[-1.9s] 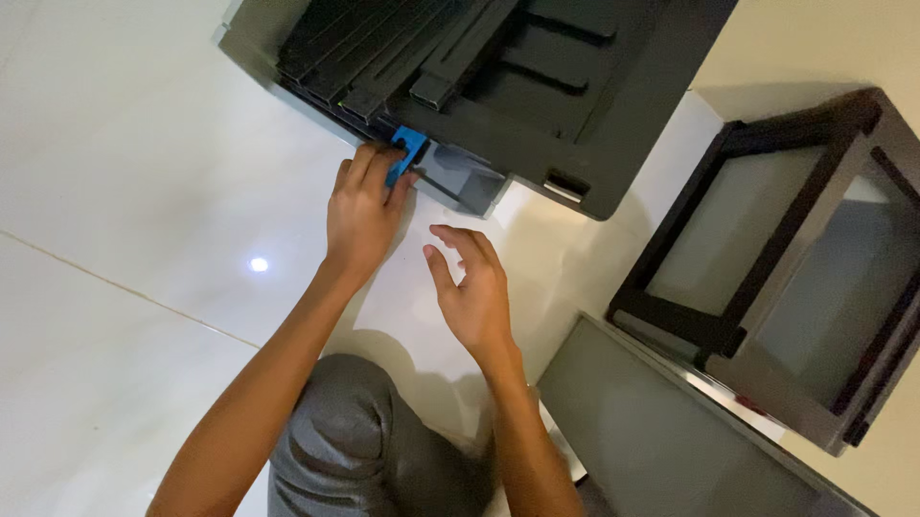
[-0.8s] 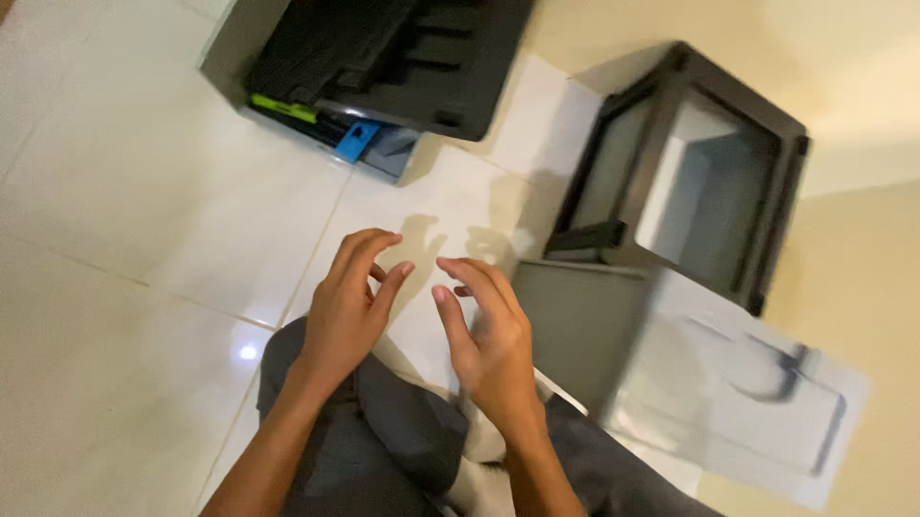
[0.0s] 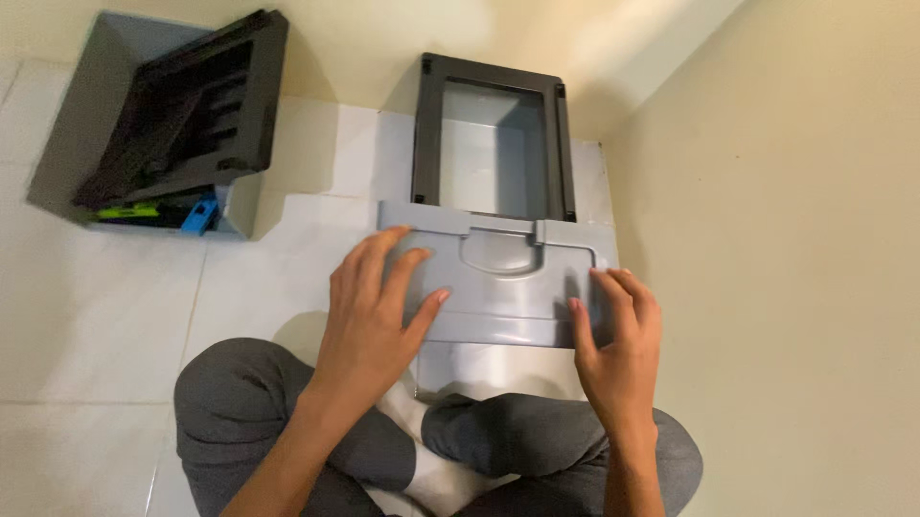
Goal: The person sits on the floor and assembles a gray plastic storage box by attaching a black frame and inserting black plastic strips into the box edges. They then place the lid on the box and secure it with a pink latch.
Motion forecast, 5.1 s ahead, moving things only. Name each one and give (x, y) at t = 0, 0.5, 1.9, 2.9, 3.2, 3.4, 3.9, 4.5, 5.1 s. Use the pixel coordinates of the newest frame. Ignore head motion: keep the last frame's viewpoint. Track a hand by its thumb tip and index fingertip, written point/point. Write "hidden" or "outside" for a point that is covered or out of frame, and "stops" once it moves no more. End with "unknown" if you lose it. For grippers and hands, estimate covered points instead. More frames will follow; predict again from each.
gray drawer front panel with handle: (496, 279) (501, 308) (405, 328) (381, 253) (378, 249) (370, 236) (413, 247) (423, 292) (472, 318)
gray plastic drawer bin: hidden hidden (492, 385) (458, 374) (450, 369) (437, 377) (441, 398) (435, 418) (469, 440)
left hand: (441, 299)/(421, 256) (453, 331)/(424, 269) (438, 404)/(406, 335) (351, 330)/(353, 273) (337, 331)/(339, 278) (310, 298)/(310, 253) (285, 282)/(292, 241) (315, 331)/(329, 289) (382, 360)/(375, 305)
right hand: (574, 302)/(596, 271) (604, 331)/(629, 294) (469, 347)/(451, 338) (507, 271)/(511, 245) (497, 274)/(501, 255) (504, 274)/(505, 277) (557, 346)/(563, 360) (533, 342)/(548, 359) (422, 361)/(427, 303)

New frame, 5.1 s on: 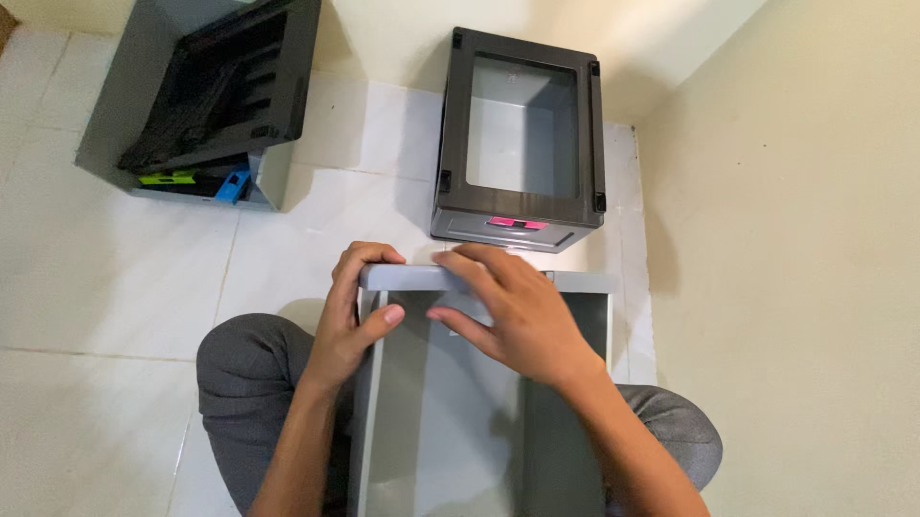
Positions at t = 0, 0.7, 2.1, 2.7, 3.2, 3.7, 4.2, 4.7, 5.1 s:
gray drawer front panel with handle: (489, 280) (486, 281) (458, 264) (416, 276) (396, 287) (386, 286) (388, 281) (411, 264) (419, 256)
gray plastic drawer bin: (482, 409) (475, 406) (455, 396) (414, 405) (408, 410) (401, 411) (402, 409) (415, 400) (418, 394)
left hand: (400, 316)/(395, 265) (415, 324)/(406, 270) (359, 313)/(360, 240) (513, 310)/(518, 252) (506, 305)/(500, 259) (497, 293)/(465, 264) (497, 285)/(463, 256) (447, 285)/(431, 256) (452, 273)/(441, 256)
right hand: (438, 317)/(445, 259) (420, 291)/(446, 261) (554, 309)/(598, 268) (533, 333)/(547, 318) (517, 315)/(547, 280) (512, 315)/(525, 310) (510, 319)/(520, 316) (525, 315)/(535, 309) (567, 289)/(576, 260)

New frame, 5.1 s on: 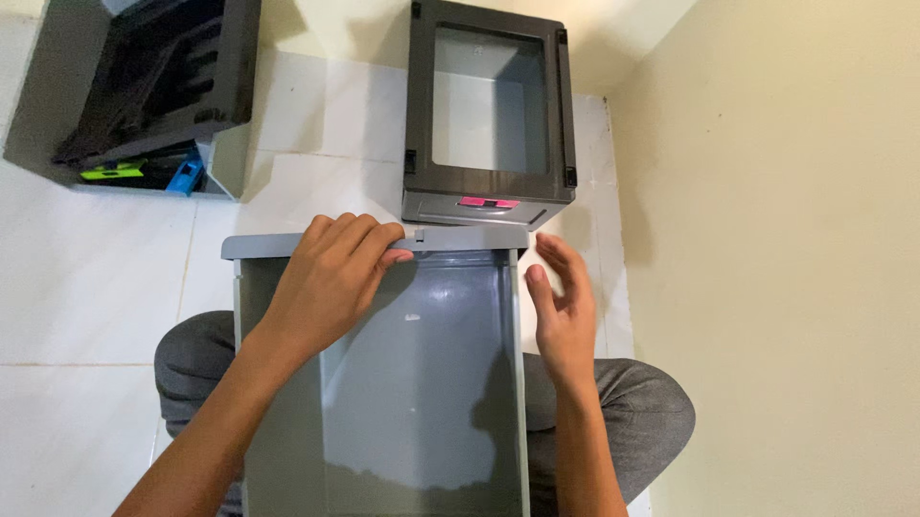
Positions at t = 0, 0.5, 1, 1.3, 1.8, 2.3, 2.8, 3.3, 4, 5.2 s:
gray drawer front panel with handle: (375, 241) (460, 223) (512, 247) (510, 254) (464, 241) (466, 246) (465, 255) (459, 259) (472, 267) (467, 254)
gray plastic drawer bin: (381, 385) (428, 371) (478, 386) (461, 390) (437, 382) (441, 382) (441, 386) (439, 387) (450, 396) (434, 387)
left hand: (410, 257)/(399, 240) (421, 224)/(418, 207) (413, 242)/(429, 201) (438, 271)/(427, 206) (396, 262)/(388, 211) (393, 271)/(384, 215) (391, 280)/(383, 220) (384, 285)/(373, 225) (395, 299)/(381, 240) (388, 279)/(377, 221)
right hand: (534, 268)/(543, 237) (575, 257)/(572, 232) (602, 277)/(599, 252) (569, 281)/(576, 258) (540, 269)/(533, 248) (551, 277)/(538, 251) (547, 290)/(536, 257) (551, 289)/(530, 260) (539, 294)/(553, 261) (548, 295)/(532, 262)

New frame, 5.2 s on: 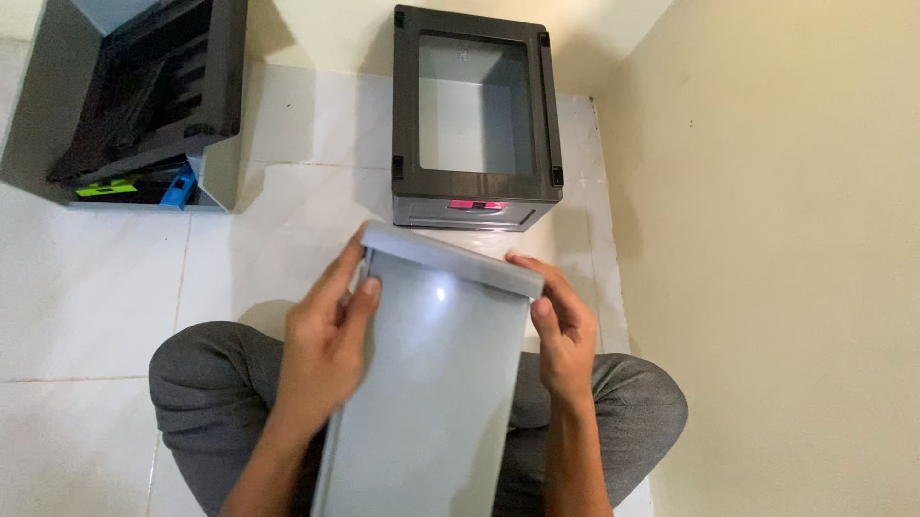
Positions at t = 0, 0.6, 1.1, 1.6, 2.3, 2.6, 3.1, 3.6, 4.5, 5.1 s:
gray drawer front panel with handle: (453, 258) (428, 262) (397, 257) (438, 285) (418, 289) (418, 289) (418, 280) (418, 275) stops
gray plastic drawer bin: (424, 391) (357, 398) (360, 408) (426, 432) (414, 439) (412, 439) (414, 435) stops
left hand: (376, 286)/(363, 230) (328, 232)/(341, 202) (264, 228)/(291, 196) (251, 271)/(305, 237) (299, 284)/(293, 257) (287, 287)/(295, 252) (285, 287)/(294, 248) (284, 284)/(297, 251) (281, 287)/(302, 253) (257, 293)/(273, 246)
right hand: (534, 296)/(517, 263) (459, 306)/(459, 271) (536, 294)/(512, 273) (572, 328)/(599, 288) (590, 333)/(579, 278) (595, 307)/(546, 276) (582, 311)/(549, 260) (573, 303)/(550, 255) (580, 311)/(548, 249) (580, 300)/(548, 245)

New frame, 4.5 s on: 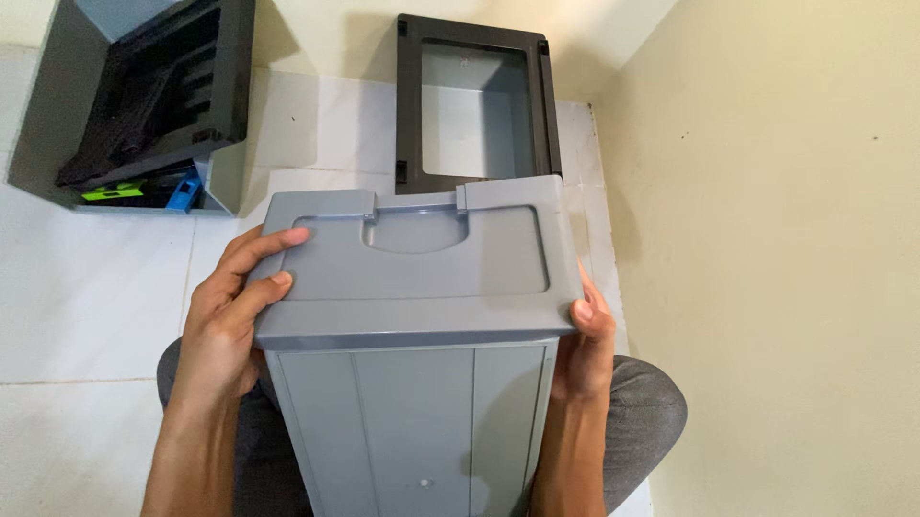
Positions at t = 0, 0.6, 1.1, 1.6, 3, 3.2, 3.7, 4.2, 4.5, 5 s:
gray drawer front panel with handle: (418, 263) (413, 267) (416, 268) (410, 257) (438, 278) (430, 275) (351, 240) (210, 198) (252, 250) (295, 290)
gray plastic drawer bin: (413, 424) (414, 420) (410, 422) (409, 422) (407, 434) (400, 438) (327, 434) (129, 262) (12, 160) (229, 207)
left hand: (281, 278)/(303, 245) (258, 283)/(274, 238) (259, 316)/(266, 264) (267, 304)/(268, 237) (344, 320)/(279, 263) (330, 323)/(272, 276) (177, 318)/(139, 260) outside (89, 282)/(56, 226) (186, 317)/(166, 267)
right hand: (579, 303)/(546, 244) (579, 292)/(547, 240) (583, 296)/(559, 241) (578, 295)/(548, 230) (589, 310)/(591, 269) (576, 307)/(582, 262) (579, 281)/(564, 198) (425, 214)/(482, 115) (389, 263)/(427, 172) (393, 304)/(422, 245)

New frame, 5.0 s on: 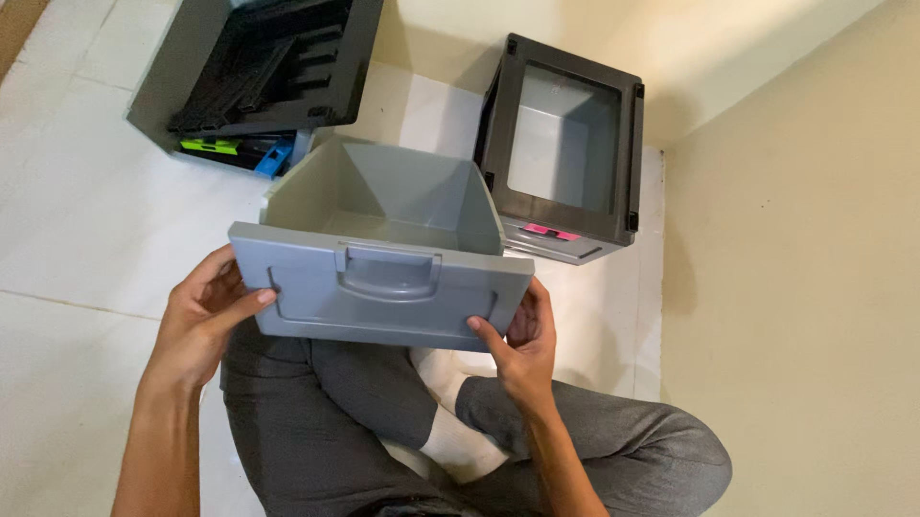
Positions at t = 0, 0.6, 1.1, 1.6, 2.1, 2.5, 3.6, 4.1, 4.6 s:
gray drawer front panel with handle: (381, 290) (386, 270) (388, 241) (392, 225) (388, 221) (378, 225) (488, 276) (509, 296) (517, 292)
gray plastic drawer bin: (385, 213) (390, 175) (398, 140) (409, 120) (408, 119) (416, 115) stops
left hand: (273, 297)/(261, 243) (296, 264)/(289, 223) (310, 231)/(306, 205) (324, 210)/(317, 185) (321, 211)/(314, 186) (314, 219)/(302, 195) (392, 245)/(372, 213) (411, 265)/(393, 231) (417, 265)/(389, 229)
right hand: (472, 323)/(510, 271) (464, 294)/(482, 276) (451, 269)/(467, 256) (449, 254)/(464, 238) (448, 247)/(462, 228) (441, 246)/(460, 225) (593, 281)/(595, 257) (616, 308)/(621, 282) (636, 338)/(640, 305)

